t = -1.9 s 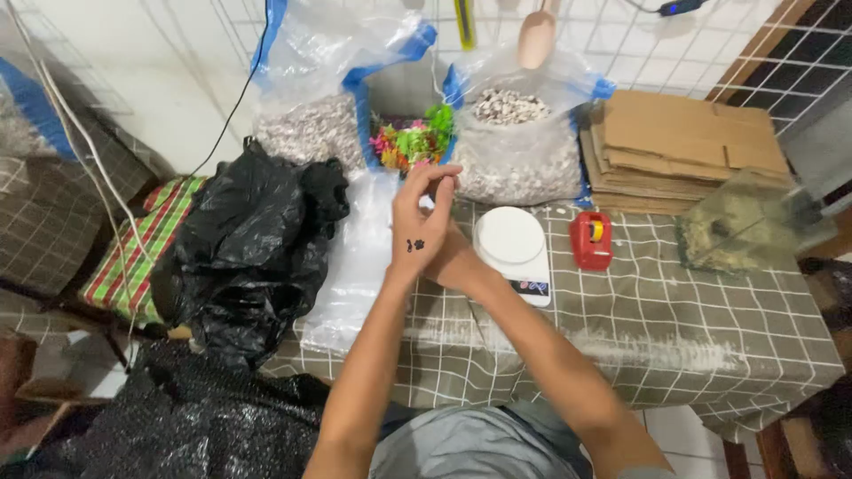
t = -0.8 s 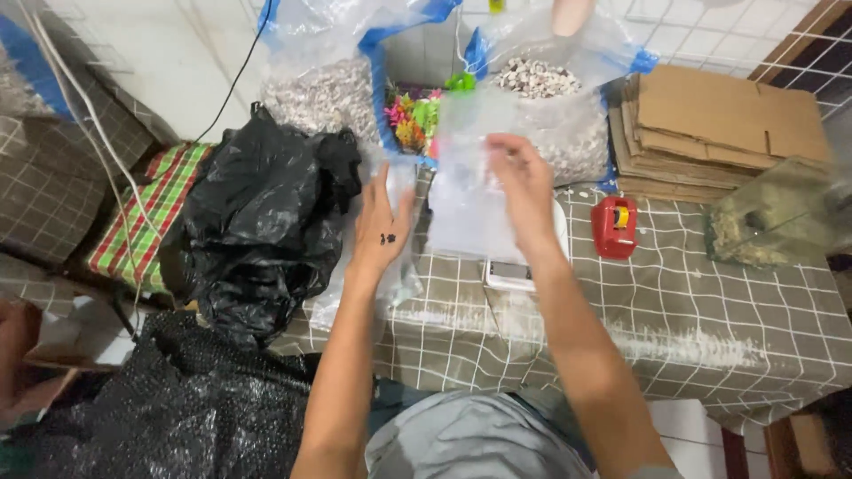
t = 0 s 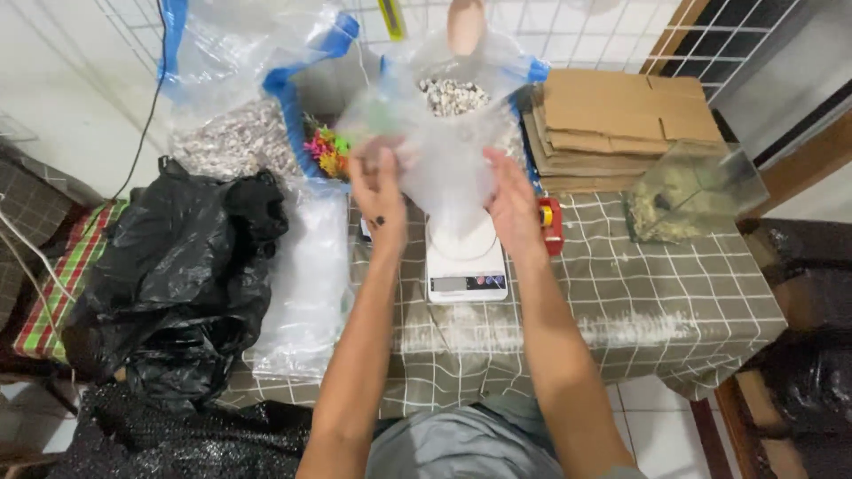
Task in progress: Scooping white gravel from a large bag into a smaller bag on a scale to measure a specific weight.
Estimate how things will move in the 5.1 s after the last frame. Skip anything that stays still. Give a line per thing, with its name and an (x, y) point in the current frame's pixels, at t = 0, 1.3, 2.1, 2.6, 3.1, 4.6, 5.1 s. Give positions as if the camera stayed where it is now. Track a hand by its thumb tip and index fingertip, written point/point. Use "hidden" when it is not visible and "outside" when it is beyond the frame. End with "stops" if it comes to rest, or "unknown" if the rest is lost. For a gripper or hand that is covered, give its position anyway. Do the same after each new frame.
small clear plastic bag: (437, 157) (480, 170) (435, 153) (461, 159) (468, 174) (454, 177) (459, 177)
left hand: (385, 149)/(373, 135) (452, 162)/(461, 143) (425, 165)/(422, 158) (408, 160)/(393, 156) (393, 164)/(391, 152) (442, 188)/(448, 184) (465, 190)/(462, 182)
right hand: (503, 167)/(494, 148) (525, 170)/(503, 160) (473, 186)/(499, 147) (512, 168)/(540, 141) (541, 166)/(546, 160) (464, 189)/(460, 179) (483, 183)/(487, 174)

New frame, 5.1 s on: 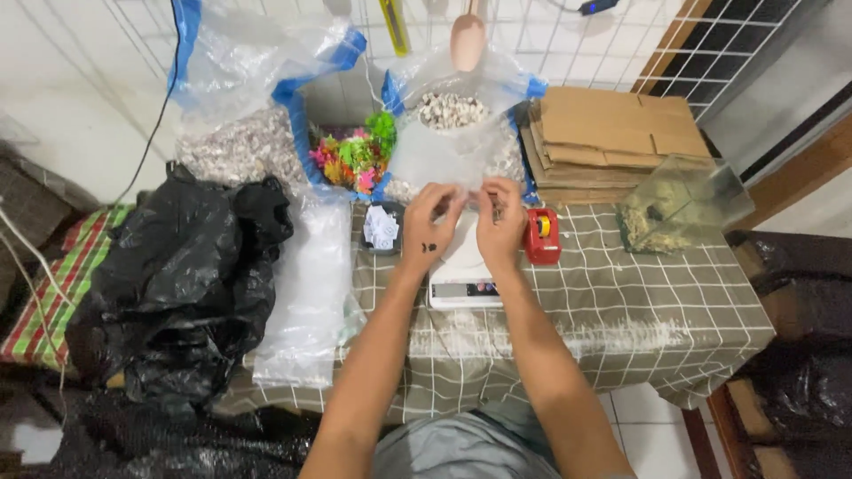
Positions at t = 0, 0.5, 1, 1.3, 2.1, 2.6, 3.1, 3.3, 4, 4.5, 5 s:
small clear plastic bag: (459, 184) (446, 194) (425, 190) (465, 207) (463, 211) (458, 201) (453, 216) (460, 207) (480, 204) (455, 199) (461, 198)
left hand: (464, 197)/(461, 190) (434, 188)/(432, 174) (415, 179)/(406, 164) (463, 200)/(453, 177) (463, 228)/(466, 195) (442, 195)/(441, 182) (451, 207)/(447, 184) (450, 200)/(445, 186) (467, 211)/(478, 215) (450, 201)/(459, 191) (450, 211)/(460, 198)
right hand: (482, 191)/(485, 183) (471, 189)/(475, 183) (439, 208)/(440, 201) (488, 185)/(486, 184) (478, 196)/(478, 193) (472, 192)/(473, 185) (462, 196)/(465, 194) (473, 193)/(475, 188) (485, 202)/(490, 188) (457, 212)/(460, 198) (459, 217)/(470, 194)

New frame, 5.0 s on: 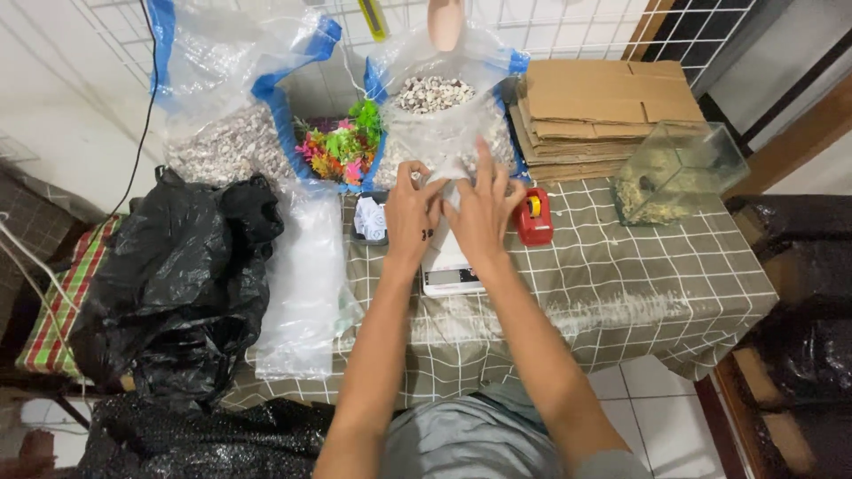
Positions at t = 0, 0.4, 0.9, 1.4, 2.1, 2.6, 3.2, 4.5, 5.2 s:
small clear plastic bag: (447, 184) (433, 163) (394, 81) (383, 86) (378, 49) (396, 89) (394, 86) (415, 98) (370, 87)
pink plastic scoop: (445, 23) (445, 23) (445, 23) (432, 3) (438, 109) (470, 99) (456, 102) (431, 83) (416, 78)
left hand: (437, 198)/(446, 184) (415, 172)/(431, 172) (367, 85)/(382, 72) (365, 95)/(374, 84) (369, 53)/(363, 30) (396, 105)/(401, 80) (390, 96)/(392, 79) (399, 90)/(413, 73) (346, 85)/(360, 69)
right hand: (447, 203)/(456, 179) (434, 182)/(449, 184) (447, 28)/(457, 6) outside (444, 68)/(448, 62) (492, 62)/(510, 41) (474, 84)/(492, 77) (448, 52)/(457, 45) (441, 61)/(451, 49)

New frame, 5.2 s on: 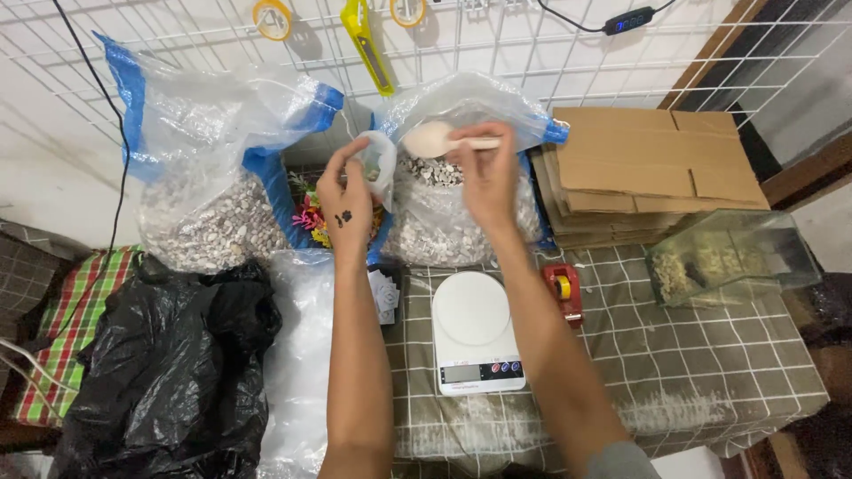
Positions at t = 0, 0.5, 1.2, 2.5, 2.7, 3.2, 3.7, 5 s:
small clear plastic bag: (378, 165) (388, 166) (394, 167) (419, 173) (423, 175) (418, 172) (412, 178) (412, 183)
pink plastic scoop: (430, 140) (483, 128) (464, 138) (500, 141) (468, 141) (476, 135) (475, 167) (429, 158)
left hand: (350, 165)/(366, 143) (361, 169)/(376, 146) (374, 171)/(383, 145) (401, 170)/(414, 149) (401, 170)/(418, 148) (402, 173)/(415, 148) (392, 173)/(405, 153) (394, 171)/(406, 150)
right hand: (463, 140)/(476, 126) (512, 128)/(521, 117) (483, 138)/(484, 135) (560, 123)/(556, 136) (528, 120)/(529, 130) (508, 118)/(512, 117) (507, 137)/(510, 142) (454, 147)/(456, 145)

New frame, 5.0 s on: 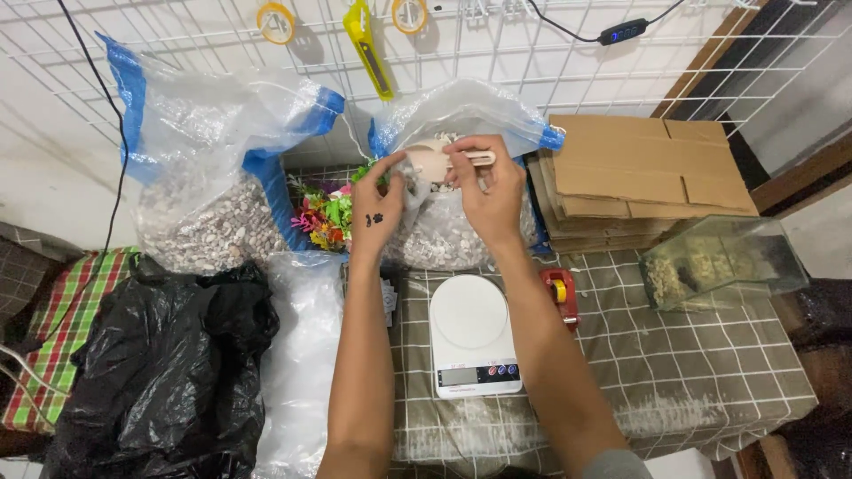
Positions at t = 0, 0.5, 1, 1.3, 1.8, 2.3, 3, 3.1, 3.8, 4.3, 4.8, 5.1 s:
pink plastic scoop: (430, 161) (459, 133) (428, 149) (453, 160) (476, 161) (486, 146) (432, 145) (461, 146) (483, 165) (487, 154) (425, 164) (454, 138)
left hand: (395, 174)/(407, 154) (384, 178)/(399, 160) (373, 178)/(391, 159) (374, 178)/(392, 160) (390, 179)/(402, 160) (388, 175)/(403, 156) (385, 174)/(401, 157) (386, 174)/(401, 156) (389, 173)/(401, 153) (388, 174)/(402, 156) stops
right hand: (455, 150)/(457, 148) (485, 140)/(489, 137) (457, 158)/(451, 144) (478, 158)/(474, 143) (491, 148)/(488, 160) (540, 142)/(531, 149) (446, 157)/(446, 153) (477, 139)/(475, 141) (511, 145)/(509, 150) (535, 138)/(532, 146) (451, 157)/(448, 160) (479, 143)/(478, 137)

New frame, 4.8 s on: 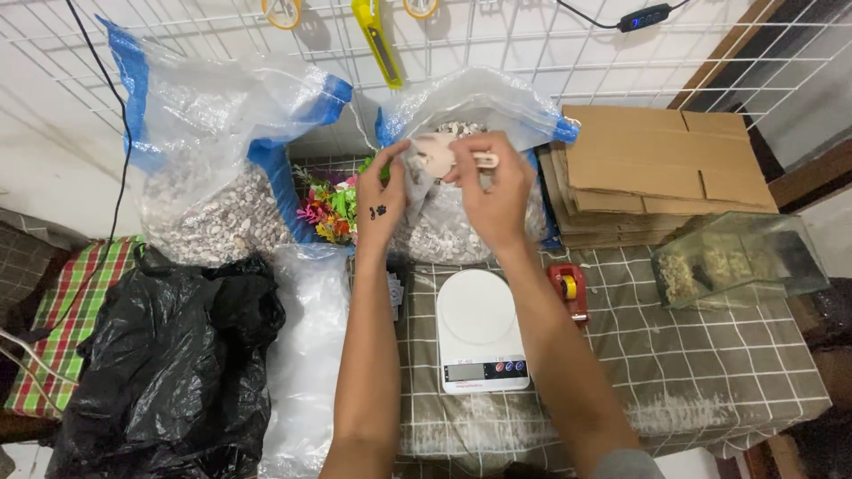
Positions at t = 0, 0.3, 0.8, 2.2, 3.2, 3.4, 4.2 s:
pink plastic scoop: (434, 154) (464, 128) (475, 148) (472, 156) (440, 154) (431, 156) (502, 142)
right hand: (460, 147)/(457, 151) (490, 133)/(489, 127) (506, 144)/(504, 133) (481, 158)/(489, 171) (458, 150)/(473, 165) (442, 161)/(458, 163) (513, 143)/(527, 151)

